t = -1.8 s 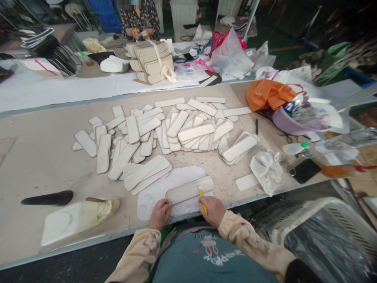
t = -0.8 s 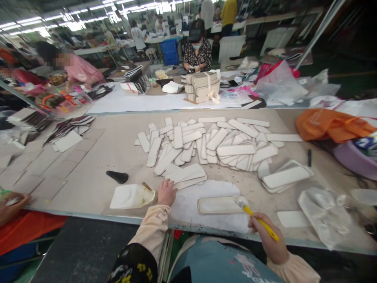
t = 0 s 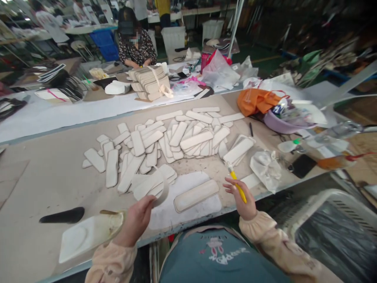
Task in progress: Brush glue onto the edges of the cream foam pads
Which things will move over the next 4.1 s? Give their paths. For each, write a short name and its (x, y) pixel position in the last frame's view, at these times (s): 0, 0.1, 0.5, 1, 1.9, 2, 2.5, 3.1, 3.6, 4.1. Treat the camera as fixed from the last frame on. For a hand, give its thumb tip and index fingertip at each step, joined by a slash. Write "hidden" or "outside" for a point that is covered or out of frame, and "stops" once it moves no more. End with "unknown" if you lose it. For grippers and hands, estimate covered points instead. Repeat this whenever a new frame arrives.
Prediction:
yellow glue brush: (237, 185) (236, 185) (237, 193) (233, 186) (219, 177) (219, 177) (218, 177) (217, 176) (220, 179) (212, 188)
cream foam pad: (160, 191) (187, 198) (211, 217) (207, 203) (197, 192) (197, 192) (196, 193) (196, 193) (197, 192) (194, 194)
left hand: (152, 204)/(156, 200) (171, 213)/(176, 212) (191, 217)/(194, 223) (186, 206)/(185, 206) (179, 198)/(177, 201) (179, 198)/(177, 200) (178, 204)/(173, 199) (178, 204)/(175, 198) stops
right hand: (234, 188)/(231, 183) (231, 189)/(231, 186) (231, 201)/(235, 197) (227, 194)/(231, 190) (215, 185)/(214, 183) (215, 185)/(214, 183) (215, 185)/(214, 183) (215, 184)/(214, 182) (216, 187)/(215, 187) (210, 197)/(210, 195)

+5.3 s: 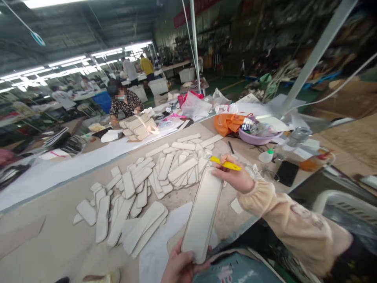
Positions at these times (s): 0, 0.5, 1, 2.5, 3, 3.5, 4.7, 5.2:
yellow glue brush: (225, 164) (253, 149) (277, 146) (243, 160) (248, 168) (253, 176) (187, 242) (191, 234)
beige oblong backing piece: (202, 214) (232, 209) (256, 209) (218, 181) (194, 137) (183, 143) (181, 151) (181, 151)
cream foam pad: (202, 214) (230, 208) (252, 208) (218, 183) (194, 138) (183, 143) (182, 151) (182, 151)
left hand: (194, 254)/(198, 237) (216, 233)/(218, 226) (238, 235)/(235, 229) (205, 187)/(210, 191) (188, 137)/(190, 139) (173, 147)/(173, 151) (172, 263)/(176, 258) (171, 264)/(175, 258)
right hand: (214, 172)/(222, 165) (240, 159)/(247, 150) (264, 155)/(269, 148) (237, 160)/(240, 161) unknown

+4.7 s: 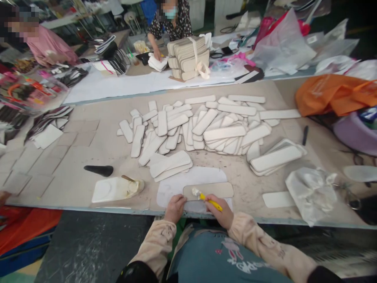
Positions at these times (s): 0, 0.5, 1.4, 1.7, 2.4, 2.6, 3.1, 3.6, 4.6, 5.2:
yellow glue brush: (209, 200) (211, 195) (194, 201) (225, 197) (239, 199) (225, 196) (213, 197) (196, 205) (245, 204) (261, 196)
cream foam pad: (170, 163) (170, 163) (170, 163) (170, 163) (170, 163) (170, 163) (170, 163) (170, 163) (171, 161) (200, 186)
left hand: (183, 201)/(187, 199) (183, 201)/(187, 199) (184, 201)/(186, 199) (184, 201)/(187, 200) (183, 201)/(187, 200) (183, 201)/(187, 200) (183, 201)/(187, 200) (184, 201)/(187, 201) (163, 170)/(165, 169) (185, 199)/(186, 201)
right hand: (208, 203)/(206, 205) (210, 197)/(208, 198) (192, 201)/(190, 203) (219, 196)/(218, 196) (234, 199)/(232, 198) (221, 199)/(221, 200) (212, 198)/(209, 198) (194, 205)/(192, 206) (239, 206)/(238, 202) (249, 200)/(253, 197)

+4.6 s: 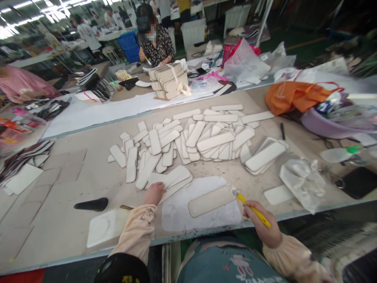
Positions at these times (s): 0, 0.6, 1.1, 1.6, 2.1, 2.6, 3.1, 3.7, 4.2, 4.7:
yellow glue brush: (252, 208) (264, 196) (255, 201) (253, 202) (239, 190) (236, 186) (235, 186) (238, 185) stops
cream foam pad: (171, 178) (206, 199) (226, 223) (227, 215) (213, 200) stops
left hand: (164, 190)/(166, 189) (195, 216)/(196, 219) (209, 229)/(205, 226) (211, 225)/(210, 216) (195, 207)/(194, 209) (195, 205)/(191, 207) (192, 207)/(188, 204) stops
right hand: (247, 211)/(245, 207) (255, 203)/(258, 199) (246, 204)/(251, 204) (242, 207)/(250, 205) (234, 194)/(236, 194) (231, 191)/(232, 191) (231, 192)/(232, 191) (231, 191)/(234, 191) stops

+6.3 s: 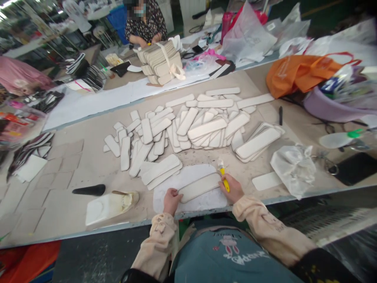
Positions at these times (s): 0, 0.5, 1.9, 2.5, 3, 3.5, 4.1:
yellow glue brush: (224, 178) (346, 160) outside (330, 125) (362, 130) outside hidden
beige oblong backing piece: (200, 187) (253, 191) (365, 195) (276, 156) (249, 128) hidden hidden
cream foam pad: (200, 187) (253, 191) (364, 195) (276, 156) (249, 128) hidden hidden
left hand: (181, 194)/(178, 191) (220, 214)/(211, 207) (333, 219)/(319, 224) (271, 167)/(269, 173) (248, 127)/(246, 134) unknown
right hand: (222, 182)/(223, 180) (315, 162)/(333, 158) outside (311, 124)/(322, 127) (334, 131)/(347, 135) outside outside

